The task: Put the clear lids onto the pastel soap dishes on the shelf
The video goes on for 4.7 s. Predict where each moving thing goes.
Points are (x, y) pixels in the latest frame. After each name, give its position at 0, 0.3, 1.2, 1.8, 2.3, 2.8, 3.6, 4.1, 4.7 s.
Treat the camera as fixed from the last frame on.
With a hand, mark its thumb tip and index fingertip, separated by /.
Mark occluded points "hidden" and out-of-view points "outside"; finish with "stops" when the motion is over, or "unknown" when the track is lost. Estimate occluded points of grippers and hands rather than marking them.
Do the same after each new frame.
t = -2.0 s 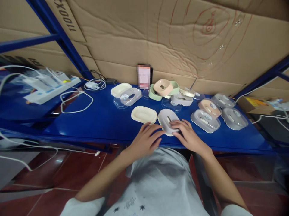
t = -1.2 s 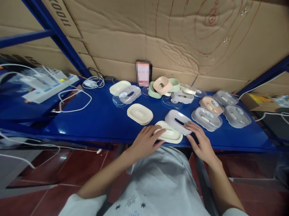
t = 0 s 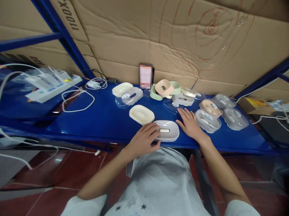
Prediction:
lavender soap dish: (165, 130) (166, 130) (165, 130) (180, 117) (183, 117) stops
clear lid with sticker: (173, 106) (178, 112) (166, 127) (181, 114) (184, 114) stops
cream oval tray: (142, 115) (142, 115) (142, 115) (143, 116) (155, 125) (155, 126) (155, 125) (152, 133) hidden
peach soap dish: (164, 88) (164, 88) (164, 88) (164, 88) (164, 88) (164, 88) (160, 108) (155, 123) (157, 127)
clear lid with sticker: (125, 99) (125, 99) (125, 99) (125, 99) (126, 98) (134, 106) (114, 104) (115, 103) (110, 104)
lavender soap dish: (133, 95) (133, 95) (133, 95) (133, 95) (133, 95) (137, 100) (129, 99) stops
left hand: (158, 139)/(161, 136) (158, 139)/(162, 136) (161, 139)/(162, 127) (152, 130)/(152, 123) (129, 107)/(126, 97) (137, 115)/(133, 106) (120, 110)/(117, 103) (123, 112)/(119, 102) (116, 109)/(109, 103)
right hand: (178, 121)/(177, 109) (179, 119)/(178, 110) (174, 139)/(166, 131) (182, 126)/(177, 115) (163, 140)/(159, 135) (164, 139)/(162, 135) (168, 119)/(162, 114) (161, 138)/(155, 128) (164, 138)/(158, 132)

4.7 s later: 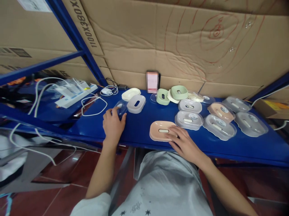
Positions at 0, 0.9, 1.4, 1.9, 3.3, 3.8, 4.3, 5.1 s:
peach soap dish: (163, 131) (163, 130) (163, 129) (156, 127) (118, 118) stops
clear lid with sticker: (120, 109) (164, 127) (163, 127) (155, 125) (117, 115) stops
lavender soap dish: (136, 104) (136, 104) (136, 104) (136, 104) (164, 125) (164, 126) (174, 122) (161, 128)
cream oval tray: (131, 94) (131, 94) (131, 94) (131, 94) (131, 94) (132, 95) (157, 125) hidden
left hand: (125, 113)/(119, 107) (160, 140)/(163, 127) (161, 140)/(160, 128) (151, 136)/(149, 127) (158, 107)/(164, 103) (141, 102)/(138, 94) (151, 132)/(157, 129) (157, 137)/(159, 128)
right hand: (171, 142)/(164, 136) (174, 141)/(169, 128) (173, 140)/(169, 126) (171, 141)/(170, 126) (172, 140)/(167, 131) (172, 140)/(166, 131) (180, 136)/(177, 128) (174, 125)/(166, 117)

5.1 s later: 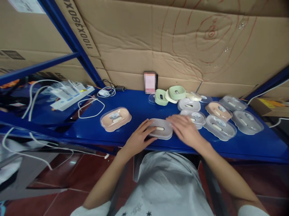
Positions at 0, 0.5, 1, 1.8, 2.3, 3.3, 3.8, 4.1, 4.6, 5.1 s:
lavender soap dish: (160, 128) (157, 126) (151, 121) (154, 128) (151, 125) (153, 121) (152, 123) (155, 122) (156, 124) (157, 124)
green soap dish: (177, 92) (177, 90) (174, 117) (168, 109) stops
clear lid with sticker: (193, 96) (193, 96) (193, 96) (176, 92) (158, 114) (153, 117) (154, 114) (157, 114) (159, 117) (158, 117)
left hand: (155, 138)/(157, 129) (153, 135)/(154, 127) (147, 129)/(149, 125) (151, 135)/(152, 125) (151, 135)/(144, 116) (150, 135)/(145, 120) (149, 130)/(146, 119) (151, 129)/(147, 118) stops
right hand: (172, 125)/(164, 118) (177, 95)/(177, 92) (178, 131)/(173, 126) (180, 91)/(183, 90) (173, 132)/(165, 119) (168, 134)/(159, 124) (166, 128)/(157, 121) (168, 134)/(160, 119) (174, 141)/(168, 123) (175, 139)/(170, 122)

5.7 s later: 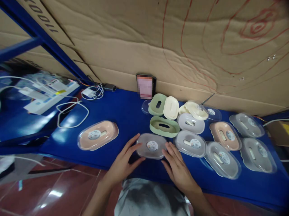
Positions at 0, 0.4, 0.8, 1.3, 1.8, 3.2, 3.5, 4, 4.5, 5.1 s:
lavender soap dish: (152, 147) (152, 148) (151, 146) (149, 140) (133, 118) (129, 113) stops
green soap dish: (164, 127) (164, 127) (164, 127) (164, 127) (166, 126) (128, 149) (123, 153) (142, 144) (152, 132) (147, 137)
clear lid with sticker: (152, 145) (153, 146) (151, 145) (149, 139) (133, 116) (129, 112) stops
cream oval tray: (171, 108) (171, 108) (171, 108) (171, 108) (171, 108) (162, 132) (154, 135) (153, 128) hidden hidden
left hand: (142, 156)/(143, 143) (141, 156)/(145, 144) (143, 154)/(143, 142) (148, 152)/(153, 142) (141, 130)/(146, 120) (143, 169)/(151, 149) (115, 165)/(132, 156) (130, 155)/(140, 150) (139, 140)/(150, 137) (140, 148)/(146, 145)
right hand: (165, 161)/(161, 149) (165, 160)/(157, 152) (155, 161)/(153, 145) (192, 137)/(188, 128) (182, 140)/(177, 132) (174, 145)/(166, 142) (162, 149)/(157, 142) (165, 149)/(163, 133) (159, 148)/(150, 138) (156, 121)/(152, 111)

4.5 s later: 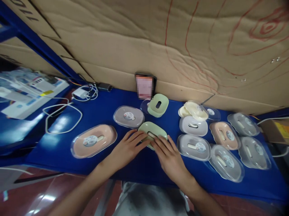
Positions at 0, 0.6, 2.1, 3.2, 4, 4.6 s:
green soap dish: (152, 134) (147, 141) (144, 149) (144, 152) (134, 132) (132, 131)
green soap dish: (158, 105) (156, 105) (173, 117) (173, 117) (162, 129) (166, 131)
clear lid with sticker: (145, 107) (145, 107) (151, 116) (144, 149) (133, 129) (130, 128)
left hand: (139, 144)/(151, 141) (140, 153)/(146, 149) (136, 160)/(131, 139) (134, 160)/(139, 145) (156, 152)/(160, 142) (159, 141)/(167, 137)
right hand: (160, 151)/(150, 142) (157, 123)/(153, 113) (151, 131)/(149, 115) (143, 167)/(136, 156) (174, 133)/(172, 133) (199, 125)/(198, 115)

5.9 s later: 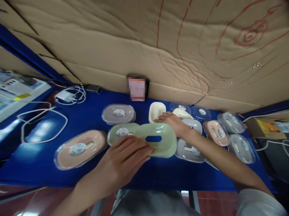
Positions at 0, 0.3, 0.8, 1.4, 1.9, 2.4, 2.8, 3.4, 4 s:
green soap dish: (154, 140) (141, 156) (149, 162) (153, 159) (153, 158) (153, 157) (149, 157) (138, 148) (142, 152)
cream oval tray: (158, 113) (164, 157) (150, 163) hidden hidden hidden hidden hidden hidden
clear lid with sticker: (180, 109) (180, 109) (180, 109) (180, 109) (180, 109) (180, 109) (180, 110) (171, 111) (143, 149)
left hand: (145, 155)/(154, 152) (128, 173)/(136, 169) (143, 184)/(152, 176) (145, 175)/(153, 167) (142, 172)/(152, 165) (144, 173)/(152, 166) (140, 170)/(148, 163) (134, 159)/(136, 150) (140, 163)/(128, 140)
right hand: (159, 125)/(156, 124) (171, 164)/(167, 165) (169, 176)/(163, 166) (162, 172)/(155, 162) (165, 170)/(156, 161) (165, 173)/(155, 165) (183, 116)/(183, 105) (171, 117)/(169, 103) (147, 164)/(142, 145)

